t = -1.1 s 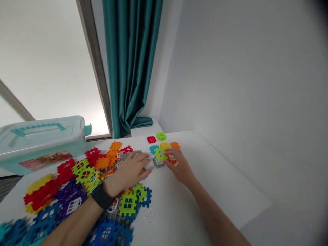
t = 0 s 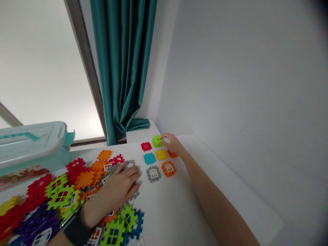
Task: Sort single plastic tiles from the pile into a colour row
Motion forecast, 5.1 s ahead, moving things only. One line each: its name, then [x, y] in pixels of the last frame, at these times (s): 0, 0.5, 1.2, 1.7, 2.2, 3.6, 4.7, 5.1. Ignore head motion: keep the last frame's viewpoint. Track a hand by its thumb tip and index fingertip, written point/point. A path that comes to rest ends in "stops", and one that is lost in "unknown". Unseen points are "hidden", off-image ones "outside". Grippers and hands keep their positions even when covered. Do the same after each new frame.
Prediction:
solid grey tile: [114, 169] [114, 169] [114, 169] [115, 169] [116, 168] [122, 156] [126, 155] [125, 155]
left hand: [138, 184]/[143, 178] [138, 184]/[143, 178] [137, 183]/[142, 178] [133, 178]/[136, 172] [118, 171]/[118, 164] [121, 165]/[121, 152] stops
right hand: [162, 142]/[160, 140] [161, 143]/[160, 141] [161, 143]/[160, 142] [152, 147]/[151, 146] [133, 172]/[131, 170] [131, 166]/[127, 158] [135, 161]/[132, 157] [133, 163]/[130, 158]

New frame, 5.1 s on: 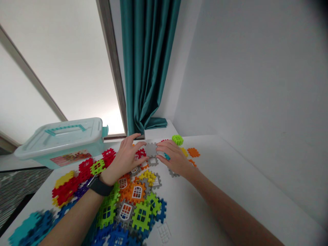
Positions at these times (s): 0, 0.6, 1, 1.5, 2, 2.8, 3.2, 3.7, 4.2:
solid grey tile: [150, 149] [151, 150] [151, 153] [151, 150] [150, 151] [151, 153] [153, 151] [152, 156] [170, 157]
left hand: [146, 157]/[145, 145] [147, 158]/[146, 147] [145, 159]/[148, 147] [145, 155]/[146, 151] [142, 151]/[144, 150] [142, 151]/[145, 150] [149, 158]/[148, 152] [145, 156]/[149, 152] [153, 164]/[155, 158]
right hand: [157, 156]/[154, 152] [157, 159]/[154, 151] [155, 161]/[153, 154] [155, 160]/[154, 154] [156, 160]/[154, 157] [156, 161]/[154, 155] [156, 160]/[156, 154] [156, 163]/[153, 157] [171, 164]/[169, 158]

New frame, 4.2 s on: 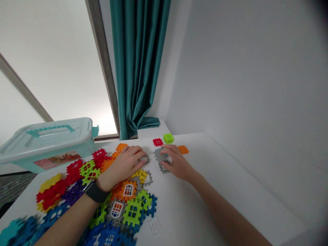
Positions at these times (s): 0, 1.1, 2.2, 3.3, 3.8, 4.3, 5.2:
solid grey tile: [160, 155] [192, 148] stops
left hand: [144, 162]/[147, 157] [154, 168]/[154, 169] [153, 168]/[154, 170] [154, 169]/[154, 170] [154, 167]/[155, 167] [142, 163]/[143, 163] [132, 185]/[129, 179]
right hand: [162, 162]/[159, 155] [195, 152]/[191, 149] [195, 152]/[190, 150] [194, 152]/[192, 149] [183, 154]/[179, 149] [164, 162]/[158, 162] [141, 175]/[142, 176]

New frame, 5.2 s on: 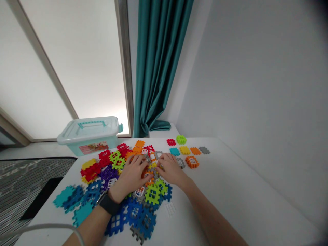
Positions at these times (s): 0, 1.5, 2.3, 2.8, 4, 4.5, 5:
left hand: [152, 174]/[148, 169] [152, 163]/[150, 164] [149, 163]/[150, 156] [148, 167]/[151, 165] [149, 168]/[150, 156] [149, 168]/[149, 155] [150, 169]/[149, 162]
right hand: [158, 168]/[158, 169] [164, 165]/[161, 163] [160, 169]/[156, 164] [160, 169]/[156, 166] [160, 168]/[156, 160] [160, 168]/[156, 161] [163, 165]/[158, 161]

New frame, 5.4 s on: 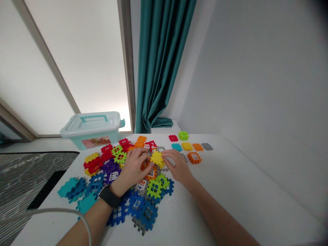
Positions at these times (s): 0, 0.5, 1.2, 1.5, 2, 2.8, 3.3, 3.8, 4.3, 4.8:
solid yellow tile: [157, 158] [155, 162] [154, 157] [154, 157] [157, 163] [157, 161] [156, 157] [163, 154] [187, 144] [185, 142]
left hand: [151, 164]/[149, 161] [152, 169]/[153, 157] [151, 164]/[150, 152] [151, 164]/[150, 151] [152, 159]/[153, 165] [152, 161]/[153, 164] [154, 165]/[152, 153] [162, 162]/[159, 151] [174, 163]/[174, 158] [181, 148]/[178, 140]
right hand: [165, 159]/[161, 159] [163, 161]/[158, 161] [162, 164]/[157, 159] [162, 163]/[157, 159] [163, 159]/[159, 160] [163, 161]/[159, 162] [160, 164]/[158, 158] [168, 161]/[165, 156] [191, 149]/[191, 145] [188, 147]/[188, 143]

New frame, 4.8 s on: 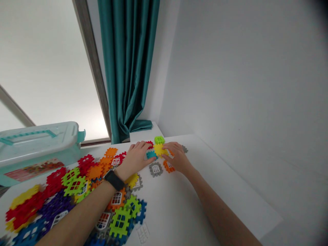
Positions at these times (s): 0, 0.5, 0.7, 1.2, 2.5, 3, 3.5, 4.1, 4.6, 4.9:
left hand: [154, 158]/[151, 149] [156, 160]/[154, 150] [156, 161]/[154, 150] [146, 159]/[146, 163] [147, 164]/[147, 165] [146, 163]/[146, 164] [146, 161]/[146, 164] [132, 168]/[134, 169] [118, 187]/[125, 183] [114, 192]/[123, 186]
right hand: [162, 154]/[162, 150] [165, 159]/[161, 155] [165, 158]/[161, 155] [170, 153]/[167, 150] [169, 154]/[166, 151] [169, 153]/[166, 151] [166, 154]/[164, 154] [150, 167]/[147, 166] [138, 191]/[136, 184] [138, 190]/[134, 184]

